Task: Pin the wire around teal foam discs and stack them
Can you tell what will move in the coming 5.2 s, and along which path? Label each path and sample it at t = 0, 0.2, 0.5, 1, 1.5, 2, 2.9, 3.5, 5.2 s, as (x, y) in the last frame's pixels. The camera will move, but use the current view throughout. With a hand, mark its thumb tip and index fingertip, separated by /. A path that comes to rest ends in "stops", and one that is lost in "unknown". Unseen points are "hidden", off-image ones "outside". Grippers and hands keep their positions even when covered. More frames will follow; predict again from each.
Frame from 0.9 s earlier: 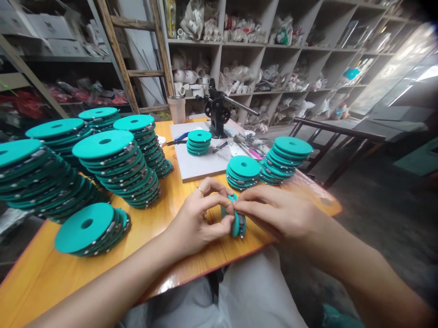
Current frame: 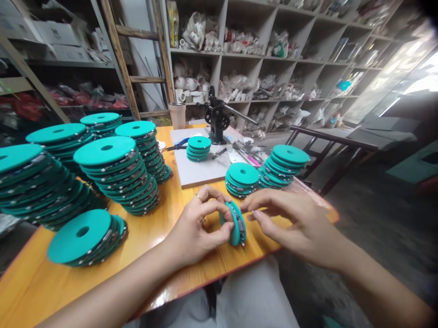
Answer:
blue-handled pliers: (179, 145) (179, 145) (179, 145) (179, 145) (176, 146) (173, 126) (268, 234) (264, 226) (333, 202)
left hand: (229, 223)/(231, 224) (230, 224)/(233, 226) (229, 223)/(233, 225) (230, 231)/(235, 229) (238, 239)/(232, 231) (232, 233)/(231, 228) (231, 222)/(232, 223) stops
right hand: (255, 216)/(249, 217) (264, 226)/(266, 235) (307, 234)/(304, 237) (201, 150)/(195, 143) (174, 149)/(177, 145) (166, 122)/(171, 120) (275, 241)/(266, 229) (270, 234)/(261, 220) (330, 217)/(318, 197)

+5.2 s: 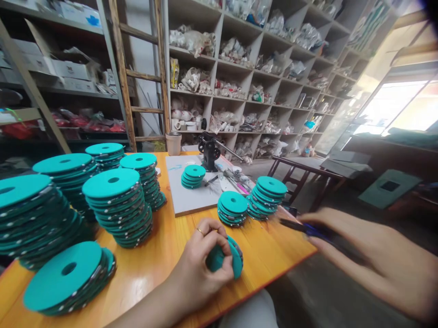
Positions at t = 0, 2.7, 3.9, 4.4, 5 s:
teal foam disc with beaded wire: (226, 258) hidden hidden hidden (220, 250)
blue-handled pliers: (311, 231) (188, 200) stops
right hand: (306, 245)/(295, 226) (218, 166)/(221, 165) unknown

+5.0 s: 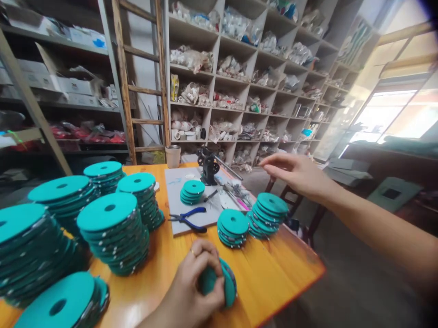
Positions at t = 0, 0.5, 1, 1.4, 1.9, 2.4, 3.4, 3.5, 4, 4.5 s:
teal foam disc with beaded wire: (220, 283) (218, 288) (221, 293) (219, 297) (219, 301) (219, 302) (227, 298) (230, 289) stops
left hand: (216, 277)/(220, 279) (220, 278)/(221, 279) (221, 281)/(220, 281) (222, 284)/(220, 283) (223, 289)/(220, 287) (223, 288)/(222, 286) (226, 291)/(225, 293) (227, 294)/(228, 297) (228, 295)/(227, 298) (229, 298)/(227, 293)
right hand: (261, 169)/(258, 169) (242, 275)/(234, 272) (246, 285)/(231, 282) (250, 298)/(226, 285) (241, 305)/(234, 309) (238, 285)/(227, 293) (236, 303)/(218, 270) (233, 307)/(222, 260) (232, 282)/(225, 254) (230, 280)/(222, 255)

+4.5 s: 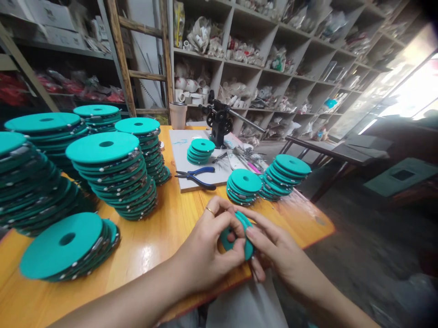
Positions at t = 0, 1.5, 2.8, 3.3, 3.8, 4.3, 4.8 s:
teal foam disc with beaded wire: (239, 236) (253, 206) (243, 231) (240, 229) stops
left hand: (243, 243)/(241, 238) (39, 284)/(59, 223) (206, 232)/(207, 238) (198, 238)/(199, 239) (224, 234)/(217, 234) (229, 231)/(211, 227) (230, 230)/(211, 227)
right hand: (245, 227)/(232, 208) (256, 227)/(247, 195) (226, 232)/(222, 237) (226, 232)/(220, 235) (232, 238)/(233, 250) stops

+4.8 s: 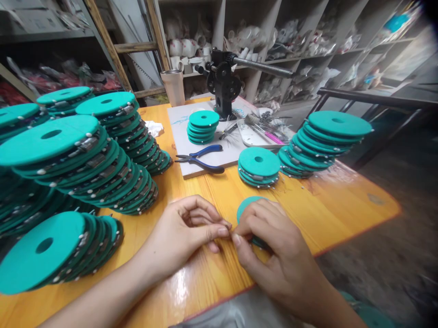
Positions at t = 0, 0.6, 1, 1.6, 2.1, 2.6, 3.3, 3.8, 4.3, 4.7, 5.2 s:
left hand: (239, 229)/(216, 222) (226, 229)/(231, 234) (219, 226)/(228, 237) (248, 252)/(246, 239) (242, 236)/(243, 240) (243, 236)/(245, 241) (242, 241)/(246, 247) (240, 240)/(237, 240) (240, 243)/(238, 245) (235, 245)/(232, 252) (230, 253)/(237, 264)
right hand: (243, 234)/(243, 247) (240, 228)/(240, 241) (242, 231)/(234, 240) (243, 230)/(237, 235) (253, 235)/(256, 247) (252, 238)/(255, 248) (251, 235)/(253, 246) (254, 240)/(243, 250) (257, 245)/(243, 253) (251, 246)/(240, 247) (265, 256)/(254, 259)

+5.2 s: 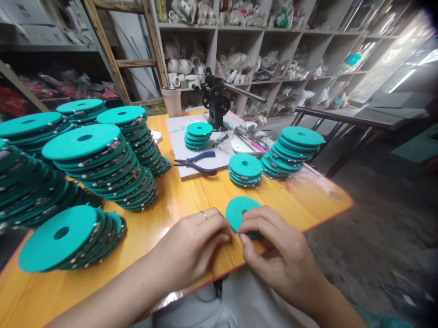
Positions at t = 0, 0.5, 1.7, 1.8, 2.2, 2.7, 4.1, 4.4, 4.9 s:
teal foam disc with beaded wire: (244, 216) (247, 217) (241, 218) (242, 220) (242, 220) (237, 220) (240, 226) (238, 224) (242, 243)
left hand: (222, 235)/(227, 243) (229, 237)/(236, 242) (239, 223)/(245, 223) (242, 225)/(247, 224) (248, 228)/(251, 227) (244, 224)/(248, 224) (246, 229)/(246, 229) (239, 224)/(241, 224) (238, 219)/(239, 222)
right hand: (249, 234)/(241, 238) (259, 235)/(267, 202) (250, 244)/(245, 200) (259, 237)/(253, 211) (262, 222)/(262, 224) (266, 214)/(261, 219) (265, 214)/(264, 219) (262, 212)/(258, 219) (262, 213)/(261, 213)

